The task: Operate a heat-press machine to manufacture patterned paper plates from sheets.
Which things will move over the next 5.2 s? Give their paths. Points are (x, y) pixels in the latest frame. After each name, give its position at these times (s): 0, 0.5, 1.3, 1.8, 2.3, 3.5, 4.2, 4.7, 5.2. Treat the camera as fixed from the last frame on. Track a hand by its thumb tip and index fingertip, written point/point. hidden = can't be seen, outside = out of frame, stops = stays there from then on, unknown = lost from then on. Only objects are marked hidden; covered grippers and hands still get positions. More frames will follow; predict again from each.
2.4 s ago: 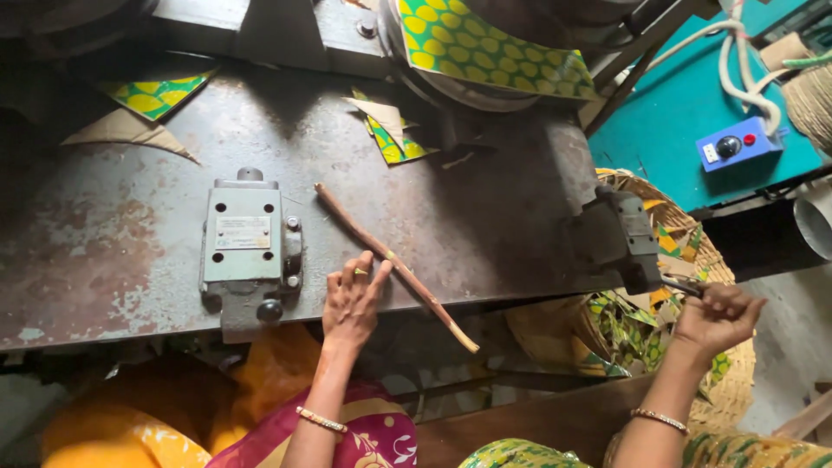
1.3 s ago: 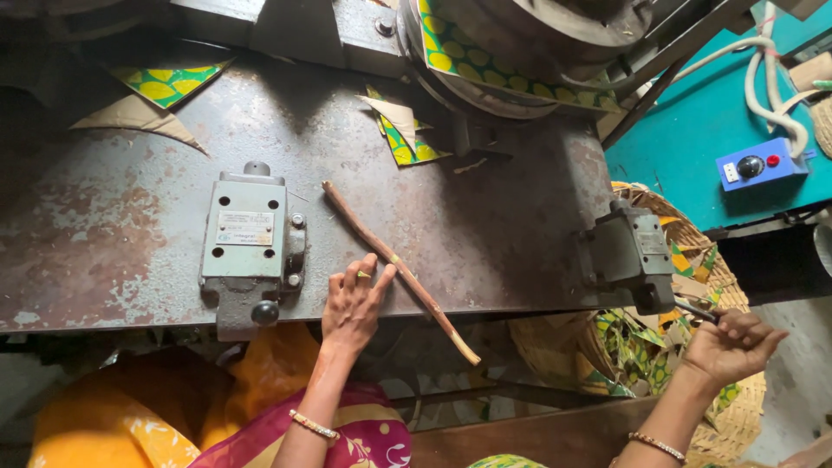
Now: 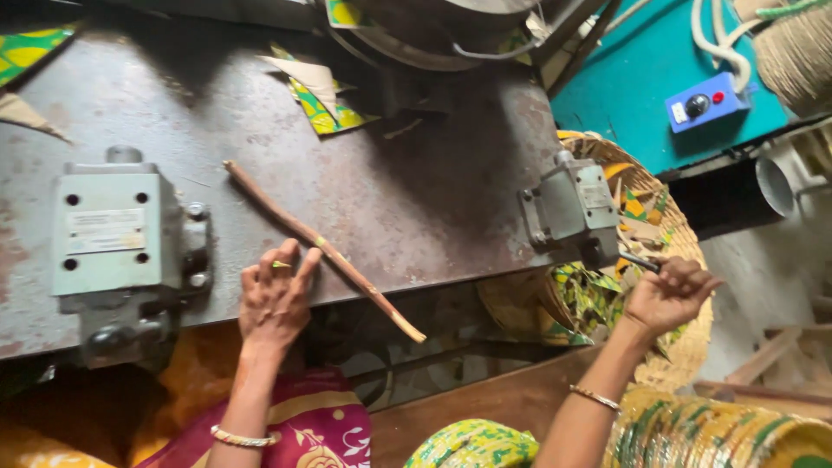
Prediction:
black-knobbed valve lever: (642, 263) (656, 257) (486, 458) hidden hidden hidden hidden hidden hidden
black-knobbed valve lever: (110, 343) (110, 343) (110, 343) (158, 305) (158, 308) (164, 296) (223, 315) hidden hidden
left hand: (292, 285)/(315, 250) (298, 286)/(316, 254) (154, 410)/(146, 398) outside outside outside outside outside outside
right hand: (728, 279)/(691, 291) (725, 254)/(700, 256) (25, 264)/(75, 214) (73, 173)/(89, 180) (74, 179)/(89, 177) (100, 180)/(108, 175) (194, 243)/(205, 226) outside outside

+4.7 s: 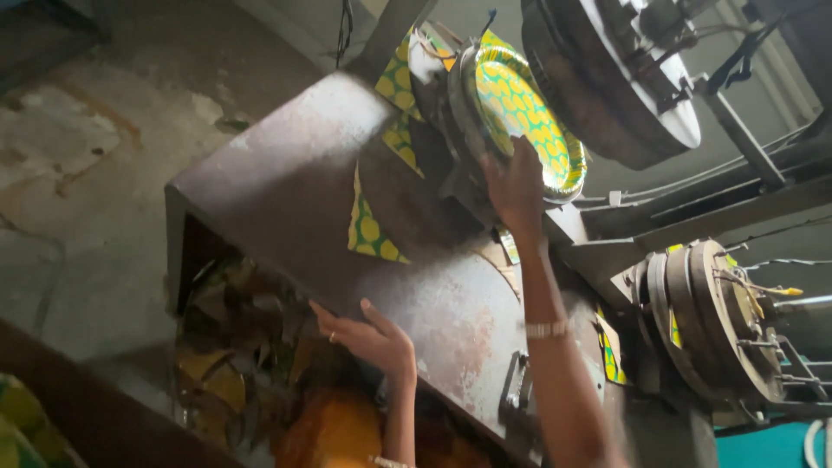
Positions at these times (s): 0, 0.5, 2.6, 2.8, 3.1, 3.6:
green and yellow leaf-patterned paper plate: (526, 120) (525, 113) outside outside hidden hidden
right hand: (485, 160)/(514, 137) (524, 174)/(534, 165) outside outside outside/(296, 467) outside/(319, 464)

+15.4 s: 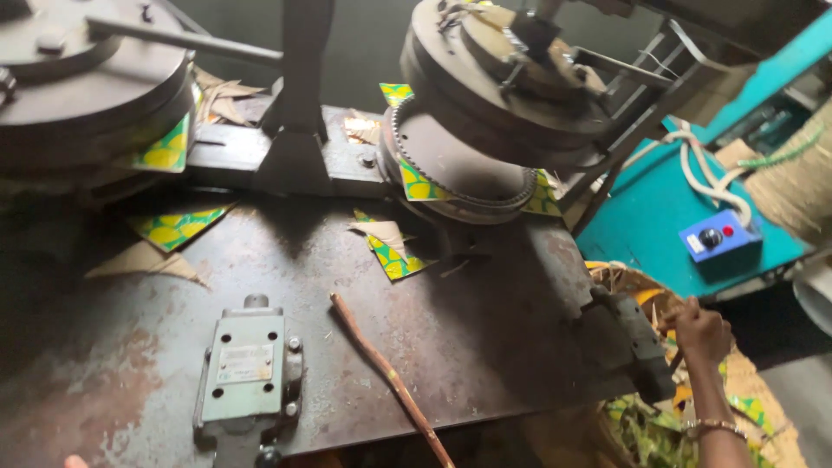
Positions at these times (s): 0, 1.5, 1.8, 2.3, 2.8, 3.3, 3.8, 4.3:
green and yellow leaf-patterned paper plate: hidden (441, 139) (440, 136) (446, 256) outside outside outside outside
left hand: outside/(20, 400) (94, 450)/(131, 432) (109, 444)/(144, 436) (95, 440)/(120, 441) outside outside outside outside
right hand: (692, 296)/(686, 322) (493, 245)/(508, 223) (416, 170)/(446, 145) (483, 353)/(467, 335) outside outside outside outside

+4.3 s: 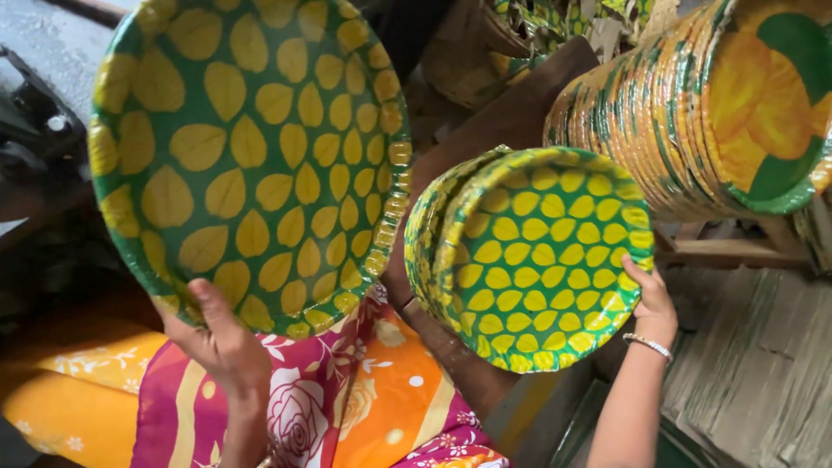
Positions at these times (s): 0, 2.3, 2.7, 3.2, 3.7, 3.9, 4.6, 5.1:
right hand: (623, 257)/(619, 240) outside outside outside outside (42, 76)/(41, 104) outside outside

